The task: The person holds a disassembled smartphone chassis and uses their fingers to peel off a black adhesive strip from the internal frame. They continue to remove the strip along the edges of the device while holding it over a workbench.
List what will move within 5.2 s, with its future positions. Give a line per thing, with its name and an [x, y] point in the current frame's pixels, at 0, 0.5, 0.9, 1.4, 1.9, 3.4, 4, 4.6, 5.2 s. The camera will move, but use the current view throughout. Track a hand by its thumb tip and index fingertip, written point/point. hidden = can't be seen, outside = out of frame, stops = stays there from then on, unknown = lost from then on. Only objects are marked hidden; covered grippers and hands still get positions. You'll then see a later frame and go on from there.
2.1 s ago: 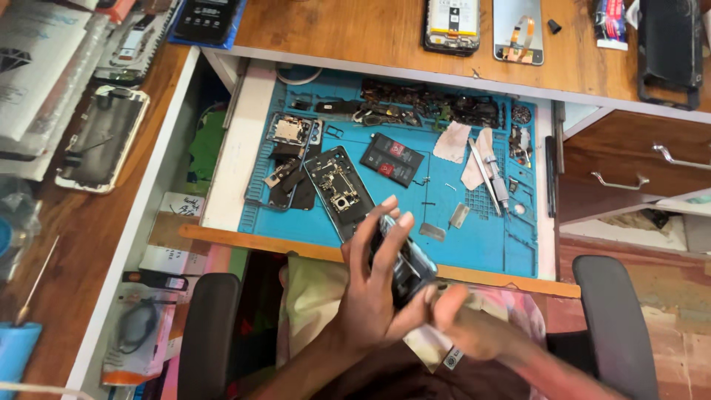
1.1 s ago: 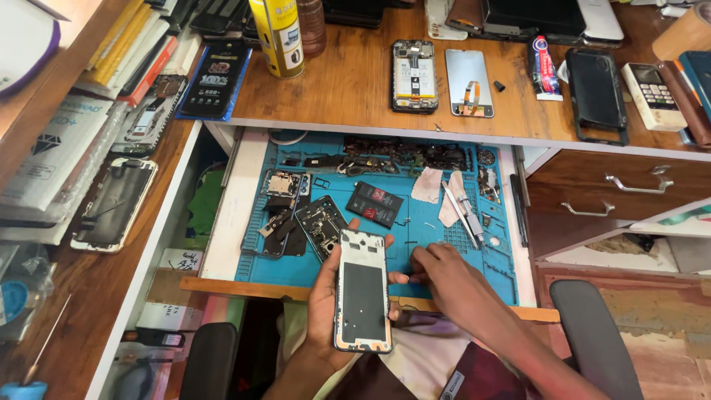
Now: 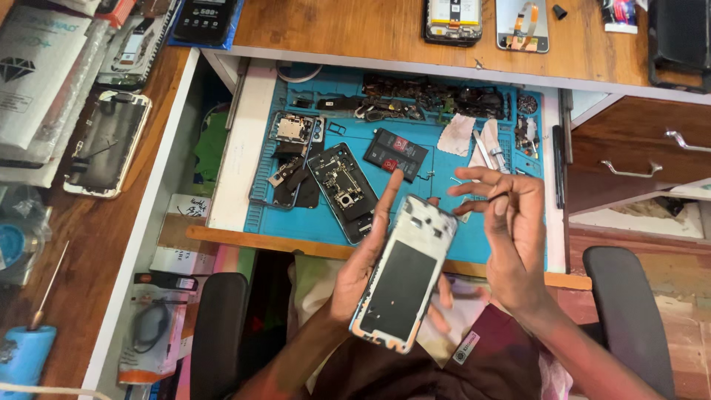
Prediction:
smartphone chassis, silver with black panel: [403, 274] [426, 231] [435, 233] [433, 239] [434, 236] [436, 250] [435, 252] [434, 256] [436, 262]
small dark scraper blade: [498, 198] [497, 177] [523, 185] [509, 187] [503, 184] [401, 262] [400, 261] hidden hidden
left hand: [370, 219]/[401, 179] [329, 212]/[393, 167] [424, 285]/[359, 177] [427, 287]/[366, 177] [437, 279]/[363, 181] [447, 284]/[413, 222] [446, 283]/[413, 223] [448, 296]/[408, 232] [434, 291]/[406, 241]
right hand: [486, 204]/[481, 194] [499, 185]/[489, 183] [530, 194]/[517, 200] [518, 193]/[505, 194] [510, 191]/[501, 193] [412, 273]/[416, 253] [411, 272]/[415, 252] [408, 281]/[402, 259] [404, 294]/[395, 275]

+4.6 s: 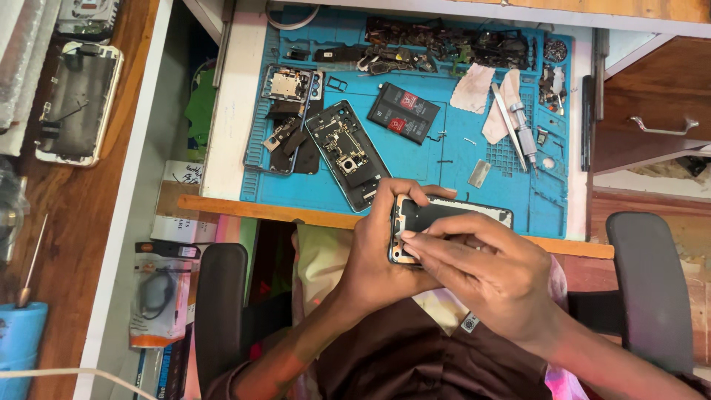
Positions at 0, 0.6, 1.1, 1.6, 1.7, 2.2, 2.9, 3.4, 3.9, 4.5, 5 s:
left hand: [462, 273]/[418, 200] [446, 267]/[416, 211] [461, 276]/[415, 210] [449, 275]/[414, 221] [454, 278]/[414, 219] [455, 283]/[417, 220] [455, 274]/[412, 225] [450, 281]/[410, 218] stops
right hand: [417, 256]/[411, 233] [412, 271]/[402, 250] [419, 247]/[414, 225] [418, 272]/[403, 254] [418, 262]/[409, 243] [422, 246]/[415, 226] [418, 254]/[410, 233] [418, 248]/[411, 230] [417, 242]/[415, 222] [413, 248]/[407, 228] [419, 250]/[412, 232]

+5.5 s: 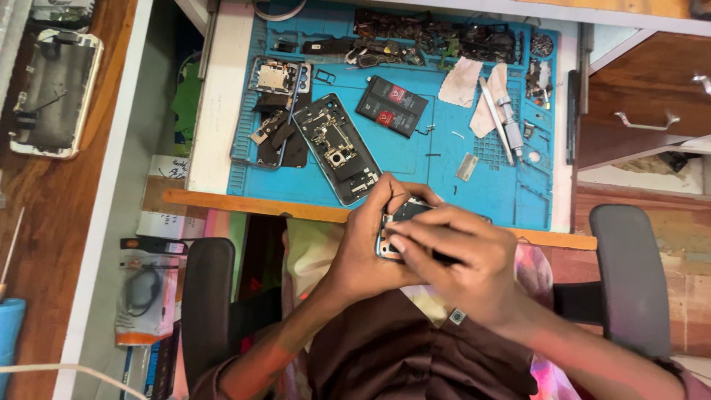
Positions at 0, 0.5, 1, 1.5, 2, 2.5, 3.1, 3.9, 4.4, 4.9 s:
smartphone chassis, silver with black panel: [431, 232] [422, 235] [423, 256] [408, 259] [412, 263] [408, 270] [405, 270] [397, 274] [405, 281] [398, 280]
small dark scraper blade: [388, 232] [380, 239] [412, 205] [407, 196] [402, 196] [388, 213] [399, 204] [388, 213] [400, 204] [403, 208]
left hand: [442, 268]/[398, 213] [433, 268]/[399, 209] [427, 265]/[417, 183] [348, 192]/[424, 178] [376, 213]/[407, 189] [361, 210]/[427, 216] [354, 208]/[430, 224] [345, 192]/[426, 172] [372, 200]/[447, 239] [378, 208]/[448, 232]
right hand: [399, 244]/[395, 225] [392, 249]/[387, 230] [421, 218]/[415, 198] [411, 212]/[417, 181] [407, 211]/[410, 190] [398, 219]/[398, 202] [404, 213]/[406, 198] [395, 222]/[393, 199] [406, 214]/[408, 191] [410, 219]/[412, 194]

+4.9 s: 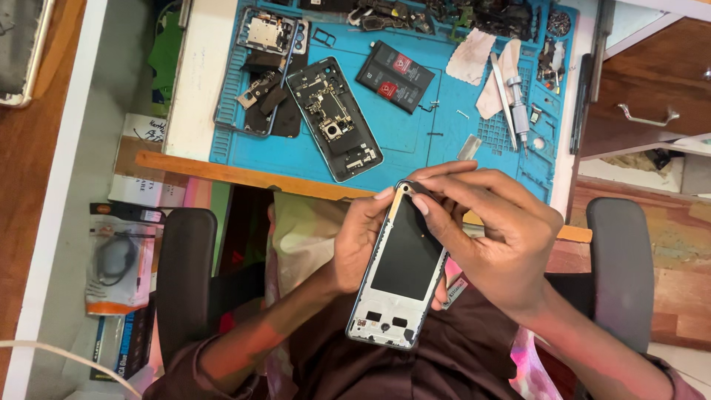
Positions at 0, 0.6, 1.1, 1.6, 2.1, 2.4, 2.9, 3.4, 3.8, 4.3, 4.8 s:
smartphone chassis, silver with black panel: [401, 266] [401, 263] [401, 265] [400, 264] [397, 262] [396, 265] [397, 265] [401, 264] [399, 265] [401, 251] [399, 252]
left hand: [385, 187]/[457, 218] [395, 188]/[443, 203] [383, 181]/[441, 204] [385, 181]/[449, 215] [406, 201]/[436, 193] [384, 176]/[449, 224] [393, 173]/[452, 231] [398, 178]/[445, 247] [396, 176]/[445, 228] [396, 165]/[451, 159] [397, 168]/[446, 225]
right hand: [424, 203]/[430, 174] [421, 207]/[428, 181] [427, 202]/[433, 176] [426, 201]/[433, 175] [425, 201]/[434, 174] [428, 200]/[435, 171] [428, 195]/[433, 170] [427, 194]/[434, 172] [421, 193]/[422, 176] [424, 184]/[425, 168] [420, 188]/[424, 170]

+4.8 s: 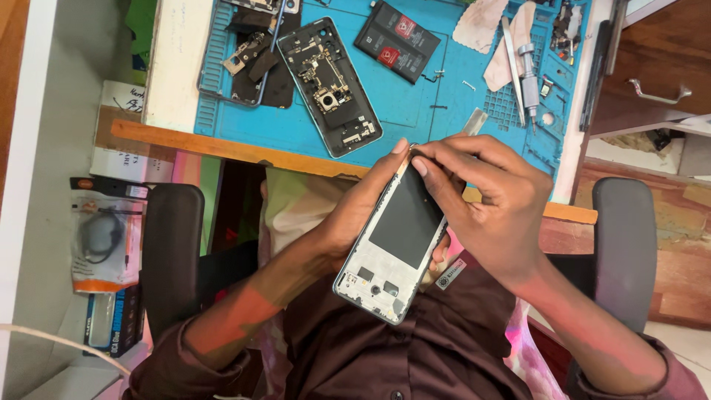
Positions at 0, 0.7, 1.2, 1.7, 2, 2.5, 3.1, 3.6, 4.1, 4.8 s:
small dark scraper blade: [416, 153] [410, 160] [397, 183] [415, 154] [417, 154] [420, 154] [425, 155] [423, 155] [414, 161] [401, 177]
left hand: [397, 141]/[448, 205] [396, 142]/[443, 216] [390, 143]/[454, 161] [393, 139]/[451, 191] [389, 138]/[458, 196] [391, 132]/[472, 143] [396, 146]/[453, 221] [396, 146]/[452, 223] [391, 146]/[452, 198] [393, 129]/[468, 145]
right hand: [422, 164]/[427, 144] [419, 168]/[421, 149] [407, 186]/[404, 170] [419, 166]/[424, 145] [414, 178]/[416, 162] [420, 184]/[422, 165] [429, 165]/[439, 144] [427, 164]/[436, 145] [418, 167]/[424, 149] [412, 182]/[412, 162]

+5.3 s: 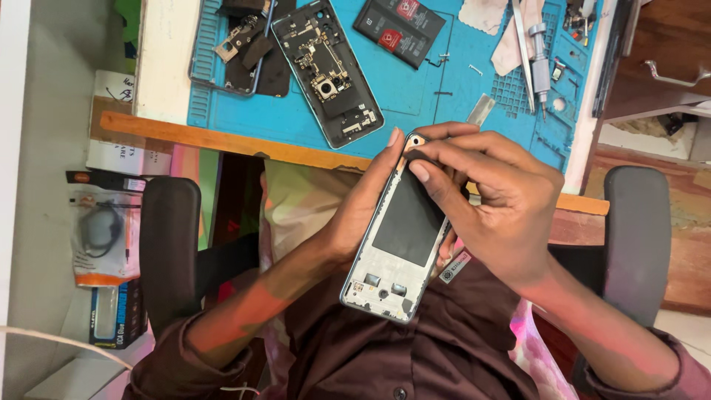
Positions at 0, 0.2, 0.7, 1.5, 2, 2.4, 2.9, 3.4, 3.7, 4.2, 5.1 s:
smartphone chassis, silver with black panel: [400, 228] [401, 226] [402, 227] [399, 225] [391, 214] [400, 214] [403, 220] [401, 219] [399, 219] [400, 219] [395, 220]
small dark scraper blade: [414, 156] [414, 153] [411, 157] hidden hidden [427, 150] [419, 153] [417, 150] [414, 157] [418, 148] [395, 175]
left hand: [389, 127]/[466, 130] [392, 126]/[468, 132] [395, 124]/[465, 137] [377, 119]/[485, 152] [374, 118]/[469, 134] [375, 121]/[461, 131] [374, 126]/[465, 133] [376, 127]/[461, 155] [366, 129]/[457, 146] [375, 127]/[461, 167] [389, 127]/[458, 139]
right hand: [422, 167]/[424, 144] [421, 166]/[423, 140] [414, 165]/[417, 144] [591, 115]/[583, 105] [544, 99]/[538, 83] [440, 162]/[444, 136] [428, 167]/[428, 141] [428, 163]/[425, 136] [424, 166]/[420, 139] [429, 162]/[427, 138] [405, 185]/[404, 162]

